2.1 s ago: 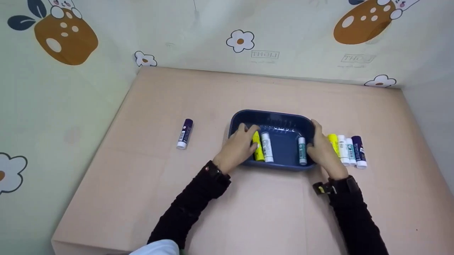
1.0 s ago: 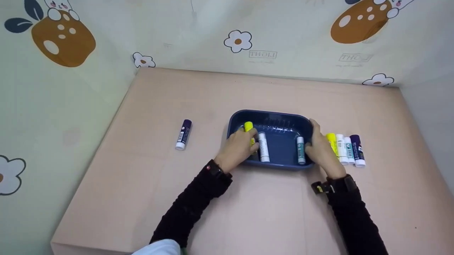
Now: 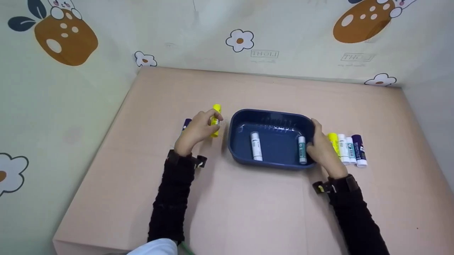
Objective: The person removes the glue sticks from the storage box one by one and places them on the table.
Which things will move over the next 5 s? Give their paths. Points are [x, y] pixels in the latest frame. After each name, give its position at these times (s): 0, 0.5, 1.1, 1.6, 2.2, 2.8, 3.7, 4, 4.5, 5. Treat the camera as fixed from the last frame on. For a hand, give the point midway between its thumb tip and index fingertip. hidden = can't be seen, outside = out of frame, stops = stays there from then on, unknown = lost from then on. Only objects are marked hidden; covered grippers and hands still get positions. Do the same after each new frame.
yellow glue stick: [216, 120] [202, 124] [198, 131] stops
white glue stick: [256, 146] [256, 146] [256, 146] [256, 146] [258, 146] [253, 145] [240, 123] [224, 120] [210, 128] hidden
left hand: [217, 125] [205, 131] [200, 134] [235, 127] [259, 146] [256, 146] [243, 123] [226, 119] [213, 129] [209, 132]

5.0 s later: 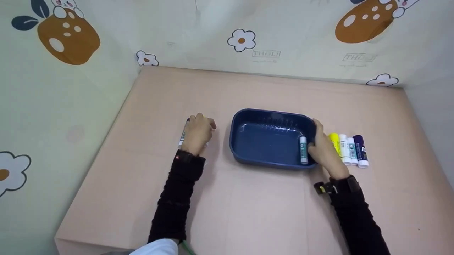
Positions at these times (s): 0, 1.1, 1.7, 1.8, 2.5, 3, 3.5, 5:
green and white glue stick: [304, 150] [304, 150] [257, 145] [252, 144] [254, 143] [253, 136] [233, 119] hidden
left hand: [211, 132] [250, 139] [259, 144] [259, 146] [256, 146] [255, 142] [234, 123] [223, 133]

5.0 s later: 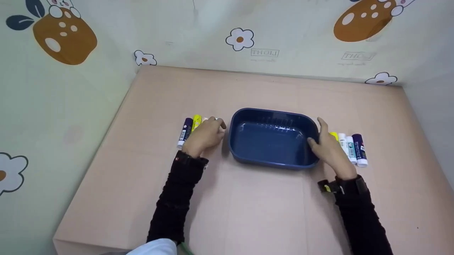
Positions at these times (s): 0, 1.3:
dark blue plastic storage box: [274, 139] [275, 129]
left hand: [222, 133] [231, 141]
right hand: [312, 130] [306, 155]

